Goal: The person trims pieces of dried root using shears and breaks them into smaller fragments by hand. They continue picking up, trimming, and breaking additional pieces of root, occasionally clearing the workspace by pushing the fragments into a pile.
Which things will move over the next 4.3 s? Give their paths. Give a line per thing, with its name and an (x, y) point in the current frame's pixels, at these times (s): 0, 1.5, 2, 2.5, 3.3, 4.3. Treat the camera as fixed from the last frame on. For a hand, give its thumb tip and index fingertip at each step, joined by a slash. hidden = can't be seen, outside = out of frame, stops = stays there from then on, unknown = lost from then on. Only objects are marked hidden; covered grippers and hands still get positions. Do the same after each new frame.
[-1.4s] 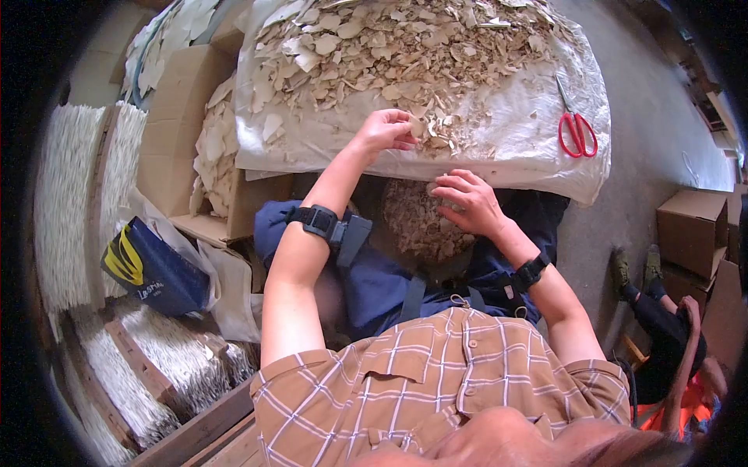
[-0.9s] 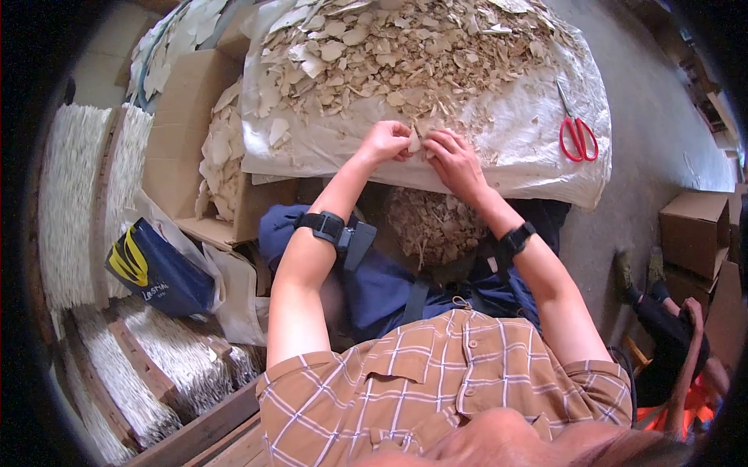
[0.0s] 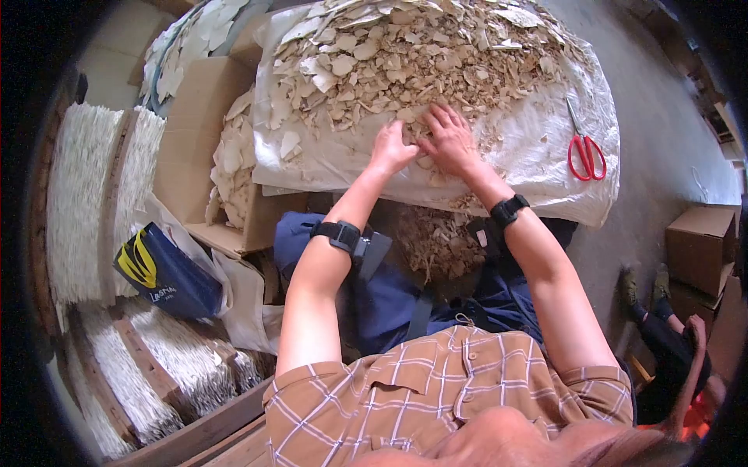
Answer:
pale rounded dried root slice: (410, 135) (411, 120) stops
left hand: (413, 146)/(399, 119) (462, 184)/(465, 172) (464, 181)/(465, 166) (447, 161)/(450, 148) (447, 148)/(444, 149) (462, 160)/(454, 147)
right hand: (423, 137)/(427, 113) (490, 119)/(501, 93) (464, 109)/(464, 89) (483, 123)/(479, 113) (496, 133)/(494, 125) (508, 138)/(510, 126)

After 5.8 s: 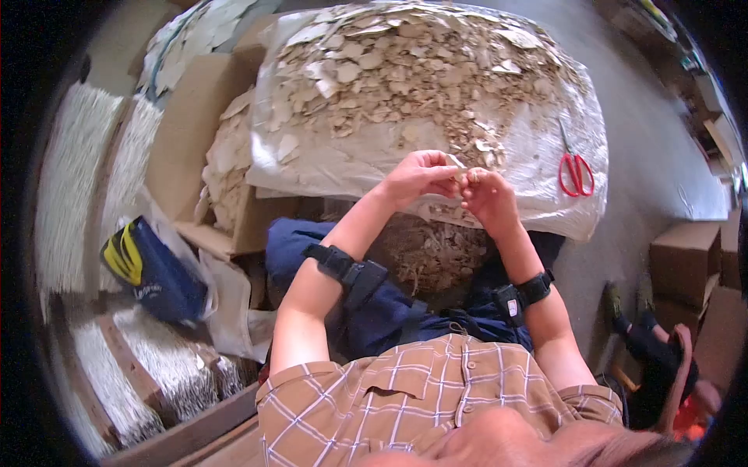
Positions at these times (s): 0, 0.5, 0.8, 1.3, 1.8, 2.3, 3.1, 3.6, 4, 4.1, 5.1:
pale rounded dried root slice: (411, 132) (411, 132) (411, 132) (411, 132) (411, 132) (411, 132) (407, 130) (393, 131) (424, 148) (429, 152) (445, 213)
small dried root chip: hidden hidden hidden (498, 149) (493, 125) (493, 125) hidden hidden hidden hidden hidden
left hand: (454, 166)/(458, 169) (256, 154)/(262, 149) (385, 158)/(386, 151) (455, 168)/(451, 158) (440, 170)/(438, 153) (413, 144)/(403, 121) (404, 133)/(405, 133) (389, 131)/(390, 134) (417, 147)/(422, 150) (422, 153)/(427, 154) (438, 210)/(441, 209)
right hand: (482, 171)/(474, 177) (477, 192)/(478, 182) (488, 153)/(497, 132) (494, 155)/(489, 147) (481, 185)/(485, 171) (485, 137)/(496, 115) (474, 161)/(474, 144) (452, 155)/(446, 138) (463, 158)/(461, 139) (457, 161)/(457, 141) (452, 216)/(450, 212)

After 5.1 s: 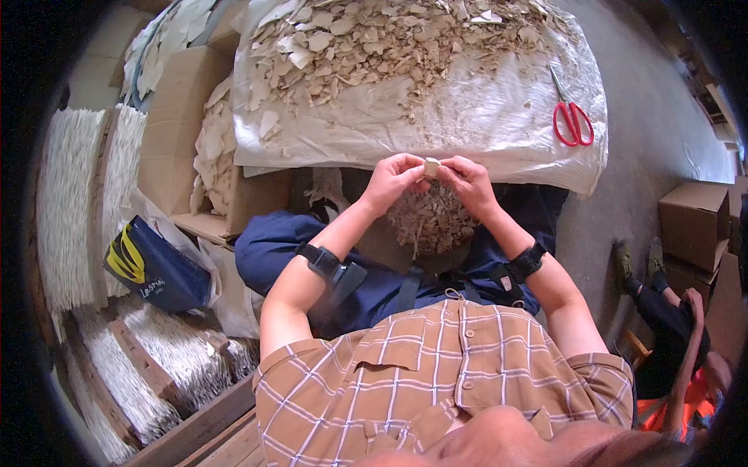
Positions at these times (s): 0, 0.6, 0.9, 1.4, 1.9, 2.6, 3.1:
pale rounded dried root slice: (431, 168) (434, 162) (424, 147) (433, 155) (383, 130) hidden hidden
left hand: (423, 166)/(427, 165) (436, 161)/(435, 162) (420, 139)/(423, 140) (430, 153)/(431, 155) (382, 127)/(382, 130) (200, 260)/(203, 254) (334, 270)/(319, 278)
right hand: (439, 172)/(438, 167) (444, 163)/(447, 161) (440, 162)/(440, 155) (438, 171)/(439, 170) (426, 193)/(429, 192) (451, 211)/(442, 207) (443, 210)/(441, 206)

